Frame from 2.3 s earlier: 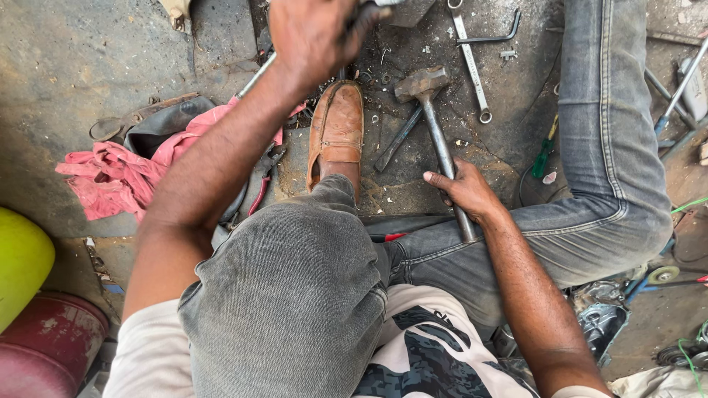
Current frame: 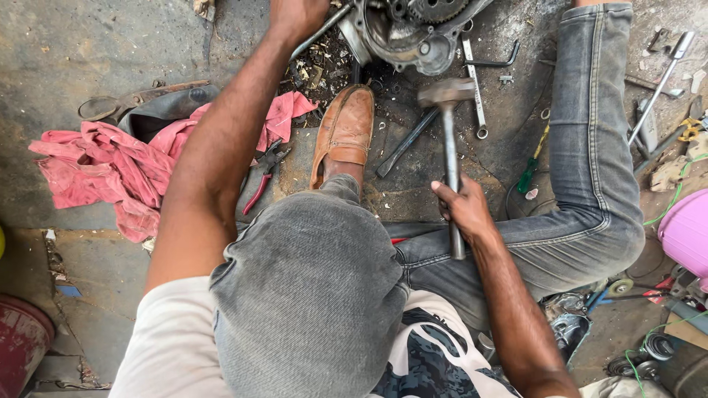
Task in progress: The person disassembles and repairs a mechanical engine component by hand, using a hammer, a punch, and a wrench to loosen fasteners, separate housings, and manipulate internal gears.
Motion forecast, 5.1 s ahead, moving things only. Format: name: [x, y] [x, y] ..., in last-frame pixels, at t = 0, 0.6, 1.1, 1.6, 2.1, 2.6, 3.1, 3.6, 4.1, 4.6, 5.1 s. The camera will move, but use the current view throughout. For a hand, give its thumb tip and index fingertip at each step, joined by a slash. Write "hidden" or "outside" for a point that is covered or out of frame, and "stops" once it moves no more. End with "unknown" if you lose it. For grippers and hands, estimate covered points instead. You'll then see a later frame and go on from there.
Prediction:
metal-handled hammer: [450, 149] [466, 77] [473, 66] [479, 34] [475, 41] [479, 41] [477, 50] [479, 62] [483, 59] [487, 56] [491, 52]
pink rag: [138, 160] [138, 160] [138, 160] [157, 160] [147, 156] [145, 123] [260, 55] [281, 40] [277, 33] [279, 28] [279, 34]
metal engine casing with gears: hidden hidden [403, 14] [403, 14] [403, 14] [403, 14] [403, 14] [414, 5] outside outside outside
right hand: [431, 184]/[443, 187] [460, 99]/[462, 105] [461, 93]/[473, 98] [466, 86]/[473, 94] [464, 87]/[473, 91] [469, 85]/[472, 93] [467, 89]/[471, 94] [476, 98]/[467, 112] outside [569, 125]/[548, 146] [498, 94]/[493, 116]

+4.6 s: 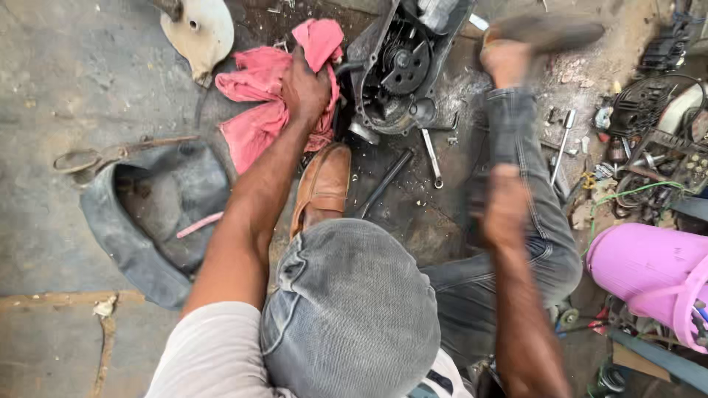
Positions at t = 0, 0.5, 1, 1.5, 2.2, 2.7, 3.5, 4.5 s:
metal-handled hammer: [438, 121] [441, 119] [619, 213] [448, 117] [448, 119] [481, 166] [419, 179] [399, 172]
pink rag: [271, 94] [270, 100] [282, 91] [284, 93] [281, 95] [279, 99] [334, 126] [306, 110]
metal engine casing with gears: [404, 61] [395, 71] [411, 61] [401, 73] [398, 78] [387, 87] [396, 76] [304, 51]
left hand: [327, 50]/[304, 25] [328, 50]/[298, 21] [333, 50]/[310, 42] [332, 88]/[300, 59] [329, 75]/[298, 65] [310, 71]/[278, 57] [380, 146]/[381, 131] [237, 90]/[214, 50]
right hand: [506, 172]/[493, 190] [449, 150]/[447, 168] [603, 182]/[572, 192] [445, 146]/[438, 156] [448, 162]/[444, 184] [471, 207]/[461, 223] [399, 199]/[408, 211] [383, 202]/[387, 208]

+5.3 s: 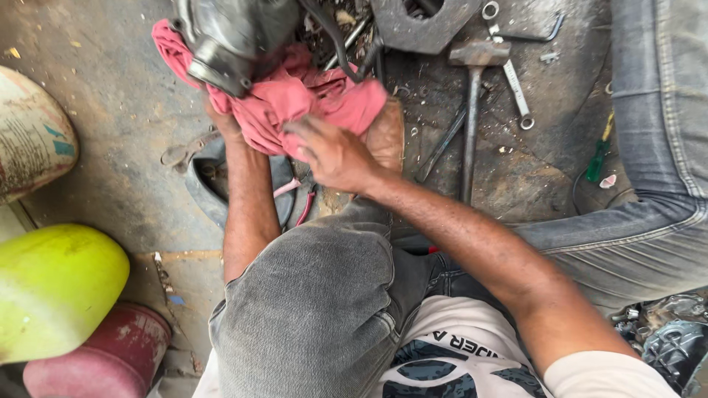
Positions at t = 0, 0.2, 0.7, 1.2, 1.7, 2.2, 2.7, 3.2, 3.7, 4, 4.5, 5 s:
pink rag: [288, 99] [280, 103] [293, 104] [306, 95] [310, 96] [304, 97] [330, 89] [358, 80] [324, 78] [322, 64] [322, 79] [303, 83]
metal engine casing with gears: [238, 31] [236, 36] [269, 49] [330, 53] [328, 57] [330, 59] [373, 63] [416, 47] hidden hidden hidden hidden
small dark metal ring: hidden hidden hidden hidden hidden hidden hidden hidden [394, 156] [390, 139] [357, 142] hidden
left hand: [205, 73]/[218, 44] [194, 73]/[213, 43] [232, 81]/[246, 61] [327, 95]/[279, 55] [328, 98]/[287, 50] [322, 116]/[298, 78] [366, 105]/[337, 81] [423, 103]/[378, 66] [340, 90]/[306, 55] [390, 130]/[357, 95] [412, 206]/[396, 165] [414, 206]/[401, 162]
right hand: [304, 150]/[287, 126] [305, 174]/[297, 155] [338, 31]/[353, 7] [378, 34]/[384, 29] [383, 31]/[386, 33] [388, 28]/[389, 26] [392, 129]/[389, 117] [398, 136]/[394, 131] [395, 160]/[386, 147] [389, 144]/[384, 131] [358, 154]/[347, 143] [348, 151]/[352, 133]

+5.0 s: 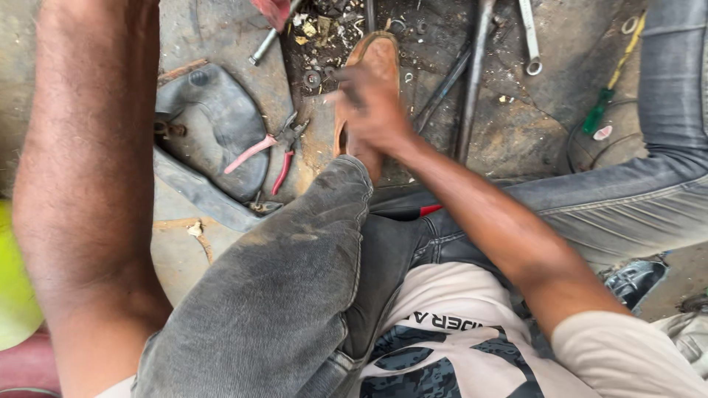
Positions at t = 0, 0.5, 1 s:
pink rag: [272, 11] outside outside
steel chisel punch: [442, 88] [449, 107] [482, 121]
right hand: [334, 102]/[337, 79] [438, 101]/[434, 93] [463, 105]/[460, 86]

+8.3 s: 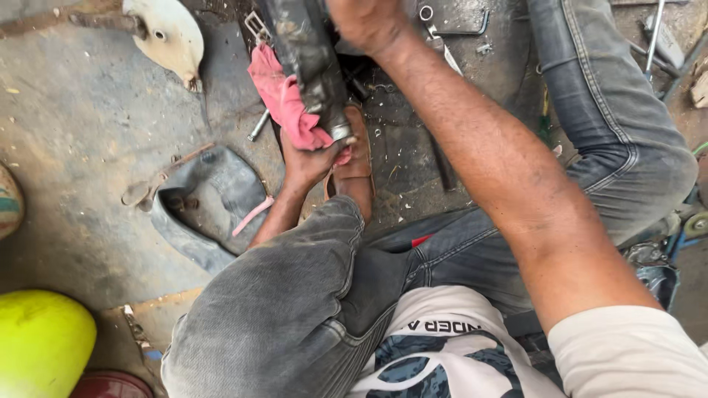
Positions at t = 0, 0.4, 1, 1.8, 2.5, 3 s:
pink rag: [282, 102] [282, 103] [283, 114] [280, 110] [278, 133] [289, 107]
metal engine casing with gears: [304, 55] [304, 64] [296, 58] [301, 66] [285, 68] [307, 57]
steel chisel punch: hidden [414, 26] [348, 86] [381, 74] hidden hidden
left hand: [352, 138]/[343, 132] [347, 139]/[333, 130] [340, 143]/[329, 127] [339, 145]/[327, 132] [326, 151]/[312, 134] [347, 139]/[341, 138]

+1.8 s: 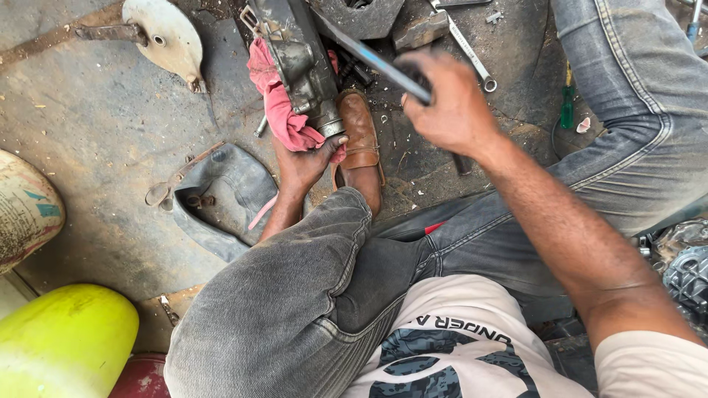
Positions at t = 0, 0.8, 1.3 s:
pink rag: [279, 105] [279, 129] [286, 101]
metal engine casing with gears: [297, 57] [279, 62] [300, 49]
left hand: [341, 136]/[328, 124] [328, 143]/[312, 126] [348, 130]/[343, 129]

